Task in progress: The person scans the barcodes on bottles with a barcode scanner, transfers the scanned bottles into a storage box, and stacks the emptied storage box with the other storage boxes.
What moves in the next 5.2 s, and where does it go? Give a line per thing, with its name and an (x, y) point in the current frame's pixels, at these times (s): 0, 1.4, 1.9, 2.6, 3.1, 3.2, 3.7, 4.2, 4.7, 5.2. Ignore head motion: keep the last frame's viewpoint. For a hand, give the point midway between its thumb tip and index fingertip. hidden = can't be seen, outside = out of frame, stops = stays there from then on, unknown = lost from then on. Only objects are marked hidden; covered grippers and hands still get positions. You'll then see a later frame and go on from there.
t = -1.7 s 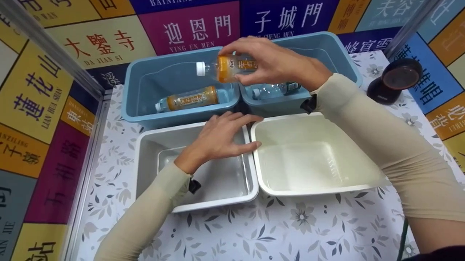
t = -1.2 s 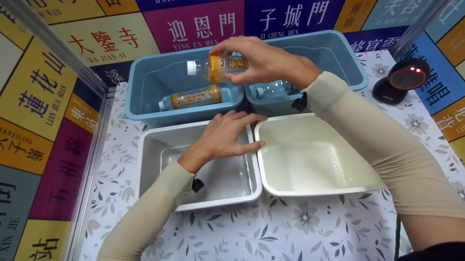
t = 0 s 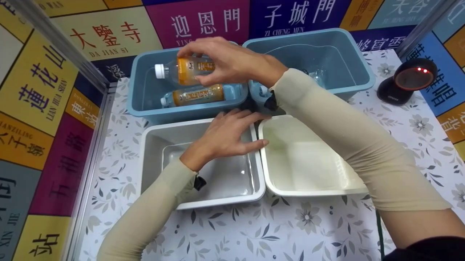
orange-label bottle with white cap: (190, 70) (179, 77) (179, 79) (194, 94) stops
right hand: (192, 67) (179, 74) (178, 75) (180, 77) (182, 76) (183, 76) (188, 72) (201, 72) (229, 73) (254, 83)

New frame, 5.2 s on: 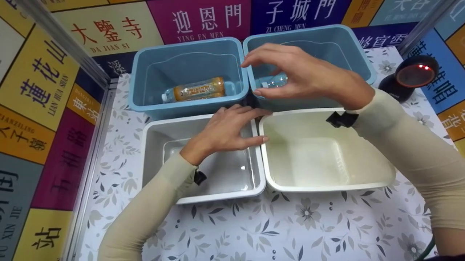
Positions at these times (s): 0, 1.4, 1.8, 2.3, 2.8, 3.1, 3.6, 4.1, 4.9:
cream plastic storage box: (323, 151) (323, 151) (323, 151) (323, 151) (323, 151) (323, 151) (324, 150) (336, 150) (336, 151)
left hand: (273, 124) (273, 123) (274, 124) (274, 123) (274, 123) (275, 123) (276, 122) (286, 124) (289, 125)
right hand: (255, 78) (352, 109) (364, 111) (372, 116) (374, 119) (373, 121) (370, 124) (381, 122) (386, 126)

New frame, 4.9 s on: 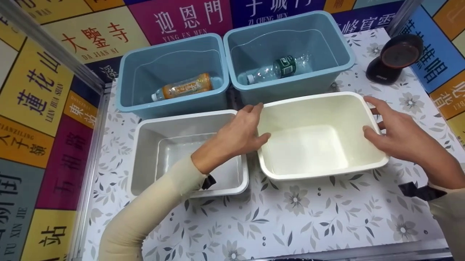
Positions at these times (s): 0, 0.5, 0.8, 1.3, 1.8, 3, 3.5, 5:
cream plastic storage box: (320, 137) (322, 135) (323, 131) (321, 123) (318, 117) (264, 111) (224, 117) (176, 130)
left hand: (269, 115) (266, 113) (264, 107) (259, 96) (250, 82) (203, 74) (163, 84) (118, 100)
right hand: (366, 108) (369, 107) (373, 103) (381, 94) (385, 86) (333, 78) (289, 78) (239, 94)

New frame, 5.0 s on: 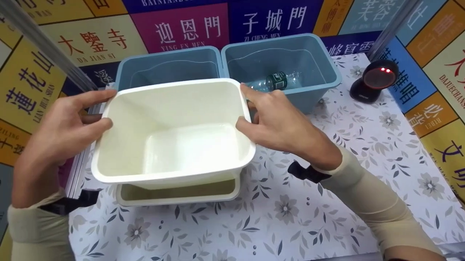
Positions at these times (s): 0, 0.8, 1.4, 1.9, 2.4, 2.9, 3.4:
cream plastic storage box: (177, 133) (169, 139) (173, 147) (175, 153) (177, 155) stops
left hand: (119, 102) (121, 109) (129, 119) (133, 127) (135, 129) stops
right hand: (238, 103) (229, 112) (231, 121) (233, 128) (234, 131) stops

